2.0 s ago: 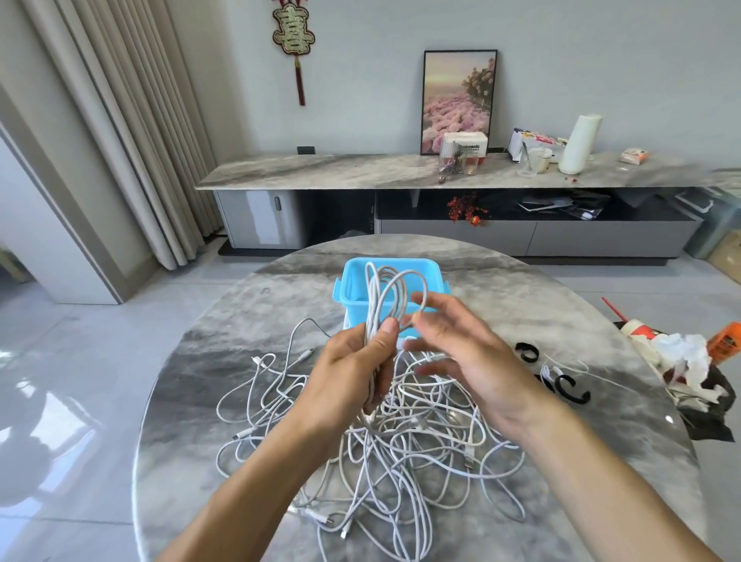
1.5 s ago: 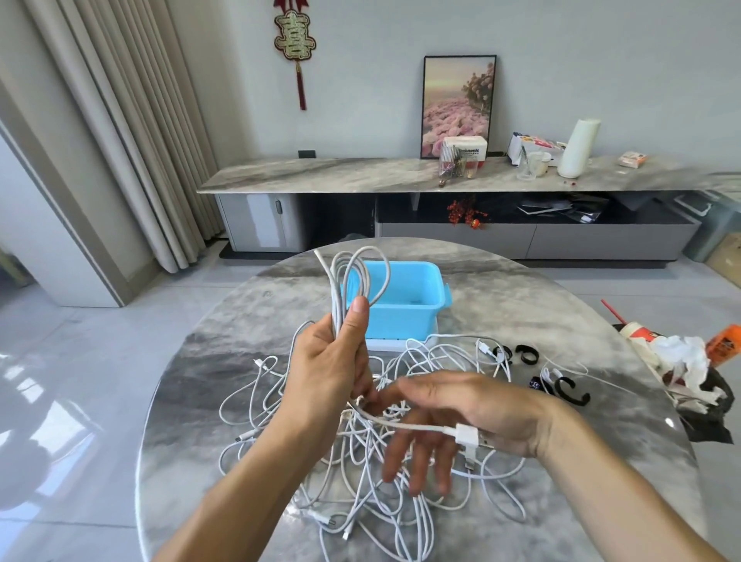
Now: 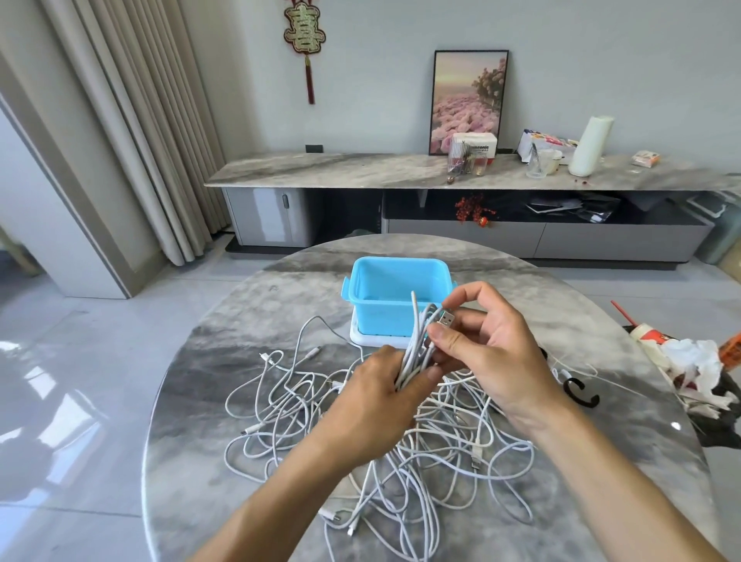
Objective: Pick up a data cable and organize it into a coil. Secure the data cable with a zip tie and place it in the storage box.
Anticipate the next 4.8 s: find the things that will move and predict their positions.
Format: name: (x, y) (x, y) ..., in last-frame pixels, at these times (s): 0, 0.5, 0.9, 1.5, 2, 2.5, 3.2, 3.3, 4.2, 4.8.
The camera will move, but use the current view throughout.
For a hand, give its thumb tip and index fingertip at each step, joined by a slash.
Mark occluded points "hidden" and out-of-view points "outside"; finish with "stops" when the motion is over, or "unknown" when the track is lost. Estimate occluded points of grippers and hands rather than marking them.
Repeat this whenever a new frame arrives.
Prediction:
white data cable: (415, 353) (443, 379) (445, 382) (463, 374) (458, 387) (469, 400) (473, 401) (484, 401) (427, 356) (428, 352)
left hand: (437, 365)/(452, 376) (460, 397)/(444, 404) (478, 418)/(453, 426) (464, 351)/(472, 409) (477, 384)/(452, 431) (485, 409)/(483, 421) (497, 402)/(484, 427) (503, 400)/(497, 423) (422, 343)/(432, 380) (424, 343)/(431, 378)
right hand: (428, 330)/(445, 312) (407, 346)/(419, 315) (438, 308)/(415, 299) (446, 306)/(419, 284) (436, 308)/(458, 336) (455, 312)/(430, 294) (485, 272)/(485, 317) (497, 262)/(504, 315) (547, 280)/(536, 288) (589, 404)/(579, 396)

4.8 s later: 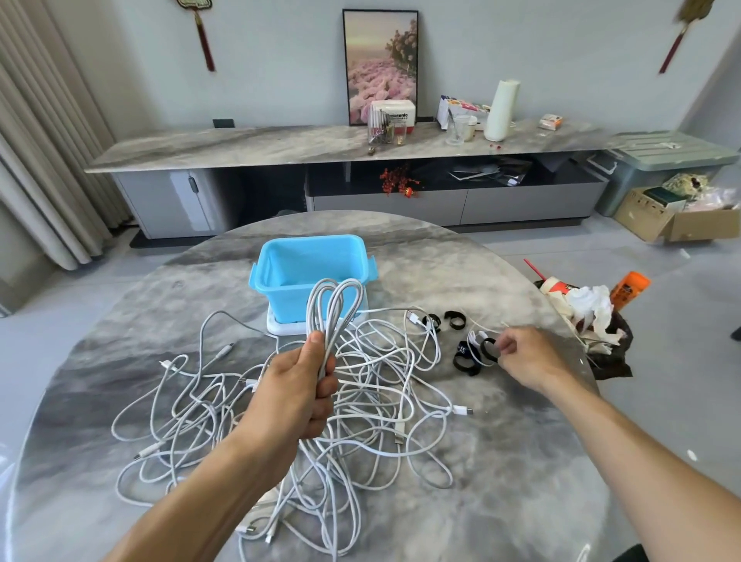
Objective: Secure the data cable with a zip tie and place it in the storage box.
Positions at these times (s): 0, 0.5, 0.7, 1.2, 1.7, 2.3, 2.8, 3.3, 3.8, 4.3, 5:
white data cable: (325, 338) (320, 336) (320, 331) (300, 344) (322, 343) (309, 334) (324, 330) (334, 322) (334, 319) (316, 321) (344, 337)
white zip tie: hidden hidden hidden hidden (488, 330) (500, 332) (320, 324) (322, 265) (312, 252) (368, 277) (451, 238)
black velcro strap: (490, 349) (497, 315) (458, 305) (484, 383) (466, 394) stops
left hand: (320, 329)/(330, 366) (314, 329)/(326, 367) (315, 324)/(328, 364) (297, 332)/(310, 373) (316, 334)/(328, 370) (307, 328)/(320, 362) (312, 324)/(331, 369) (327, 326)/(328, 379) (320, 329)/(327, 364) (306, 321)/(317, 355) (328, 337)/(326, 367)
right hand: (502, 361)/(493, 355) (493, 318)/(496, 314) (462, 290)/(463, 280) (475, 370)/(467, 371) (492, 344)/(495, 347) (503, 330)/(505, 332) (348, 374)/(349, 373) (342, 345)/(353, 350) (341, 351)/(341, 350) (372, 328)/(380, 342) (419, 293)/(420, 306)

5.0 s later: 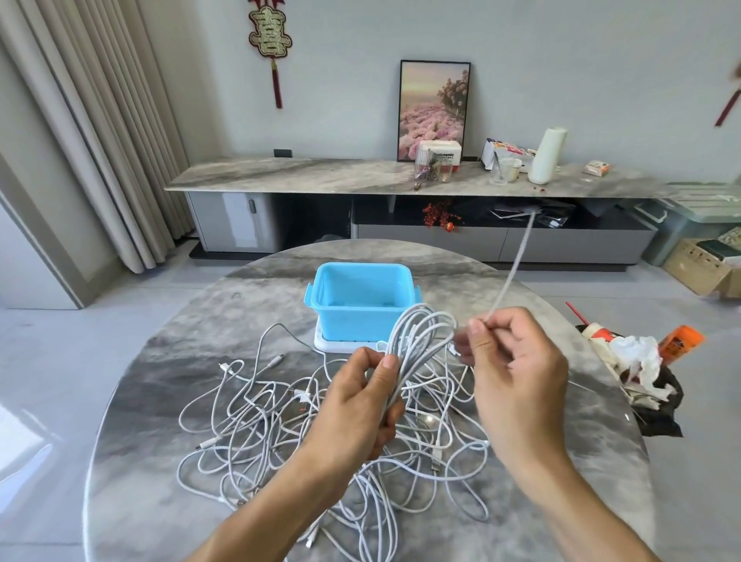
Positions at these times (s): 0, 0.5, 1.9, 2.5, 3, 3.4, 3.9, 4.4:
white data cable: (405, 357) (425, 383) (403, 353) (394, 348) (396, 352) (399, 352) (400, 355) (403, 361)
white zip tie: (509, 278) (576, 289) (459, 356) (386, 367) (383, 368) (382, 380) (386, 380) (381, 377)
left hand: (391, 355)/(387, 383) (413, 376)/(412, 395) (388, 347)/(395, 384) (382, 344)/(375, 389) (381, 348)/(372, 393) (381, 349)/(377, 398) (385, 355)/(380, 399) (383, 397)/(394, 386)
right hand: (476, 325)/(476, 336) (527, 311)/(527, 315) (412, 365)/(398, 363) (422, 358)/(401, 364) (398, 375)/(397, 401) (394, 383)/(392, 408) (396, 382)/(393, 407) (383, 390)/(376, 384)

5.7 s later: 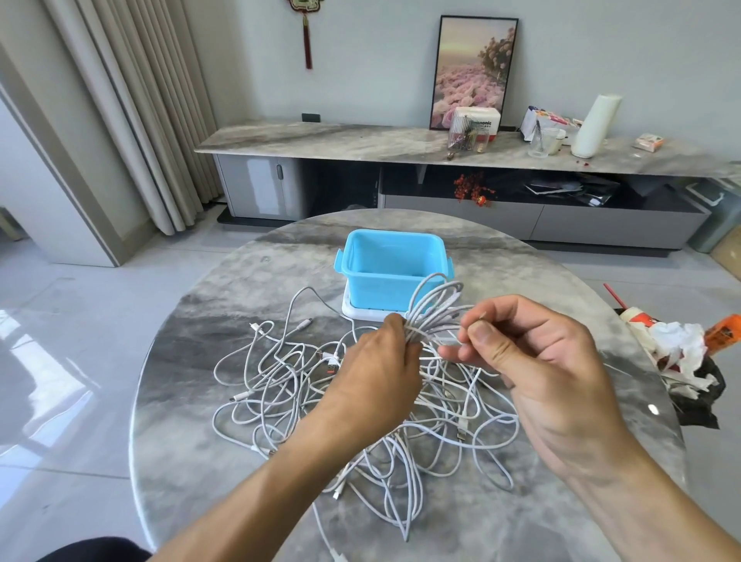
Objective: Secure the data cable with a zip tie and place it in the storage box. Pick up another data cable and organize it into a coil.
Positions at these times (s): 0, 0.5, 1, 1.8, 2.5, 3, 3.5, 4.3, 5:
white data cable: (421, 324) (389, 298) (433, 333) (420, 345) (422, 333) (376, 266) (400, 250) (413, 273) (413, 273)
white zip tie: (431, 337) (392, 307) (432, 349) (435, 349) (430, 342) (376, 273) hidden hidden hidden
left hand: (413, 338)/(400, 349) (402, 314)/(395, 327) (428, 348)/(420, 346) (446, 363)/(435, 367) (440, 339)/(443, 350) (372, 276)/(376, 291) (376, 246)/(389, 250) (383, 252)/(390, 255) (415, 471)/(431, 423)
right hand: (473, 335)/(463, 334) (460, 355)/(464, 349) (440, 356)/(442, 378) (434, 359)/(440, 385) (438, 350)/(451, 380) (427, 306)/(430, 321) (429, 258)/(425, 262) (446, 280)/(447, 290) (463, 429)/(468, 445)

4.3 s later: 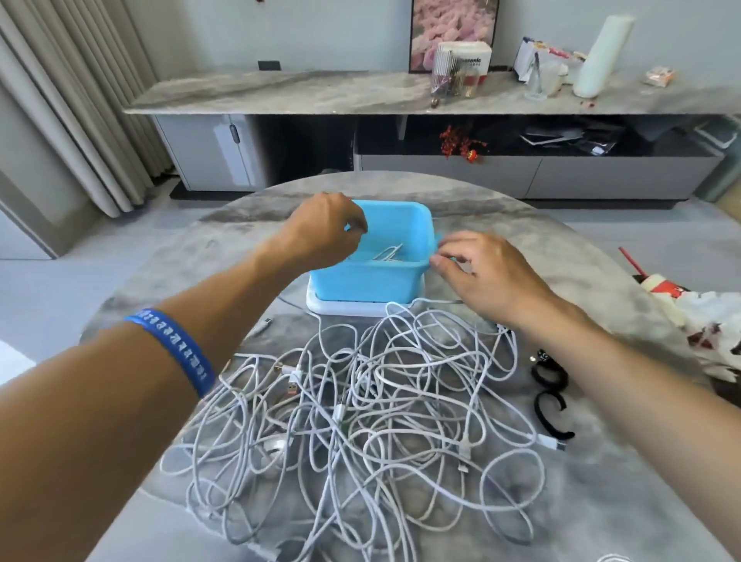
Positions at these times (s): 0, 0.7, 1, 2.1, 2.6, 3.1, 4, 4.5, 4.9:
white data cable: hidden (474, 530) (585, 437) (605, 456) (465, 418) (451, 395) (493, 374) (461, 365) (457, 381)
left hand: (350, 230)/(361, 233) (402, 547)/(423, 467) (390, 431)/(384, 462) (365, 355)/(322, 402) (447, 411)/(449, 437) (431, 375)/(472, 414) (440, 405)/(441, 454) (430, 380)/(448, 445) (442, 395)/(463, 439)
right hand: (434, 264)/(436, 276) (467, 488)/(476, 514) (639, 351)/(621, 355) (601, 296)/(567, 315) (493, 364)/(472, 392) (478, 397)/(470, 377) (544, 361)/(507, 380) (489, 377)/(486, 359) (489, 403)/(506, 394)

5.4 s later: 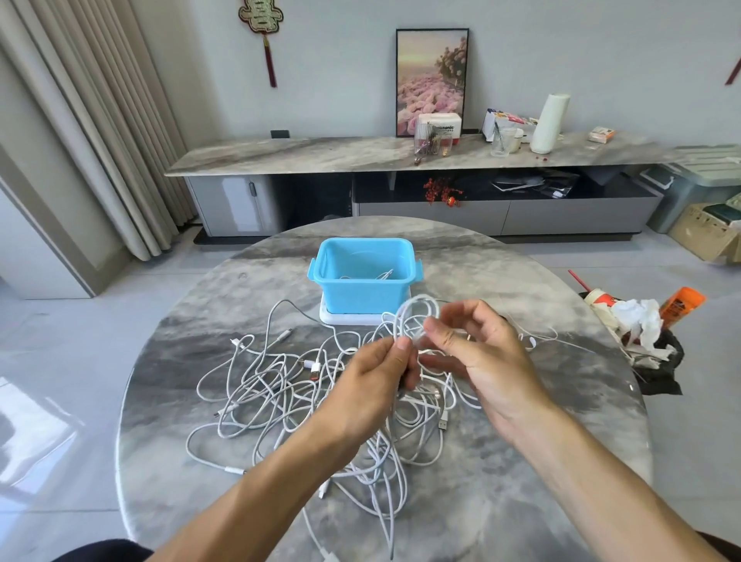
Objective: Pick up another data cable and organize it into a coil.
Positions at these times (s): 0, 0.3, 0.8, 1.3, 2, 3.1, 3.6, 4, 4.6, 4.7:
white data cable: (409, 327) (340, 290) (343, 280) (412, 323) (403, 330) (428, 345) (428, 370) (435, 370) (430, 381) (431, 382)
left hand: (403, 331)/(414, 365) (338, 285)/(352, 307) (345, 285)/(355, 320) (392, 330)/(384, 358) (400, 324)/(405, 363) (430, 358)/(426, 389) (448, 374)/(454, 378) (442, 358)/(451, 389) (438, 366)/(460, 398) (439, 365)/(462, 396)
right hand: (415, 339)/(423, 320) (413, 353)/(407, 336) (457, 317)/(447, 293) (475, 301)/(471, 305) (429, 326)/(423, 349) (445, 301)/(428, 335) (454, 290)/(447, 320) (440, 305)/(426, 333) (438, 297)/(421, 313) (439, 297)/(418, 301)

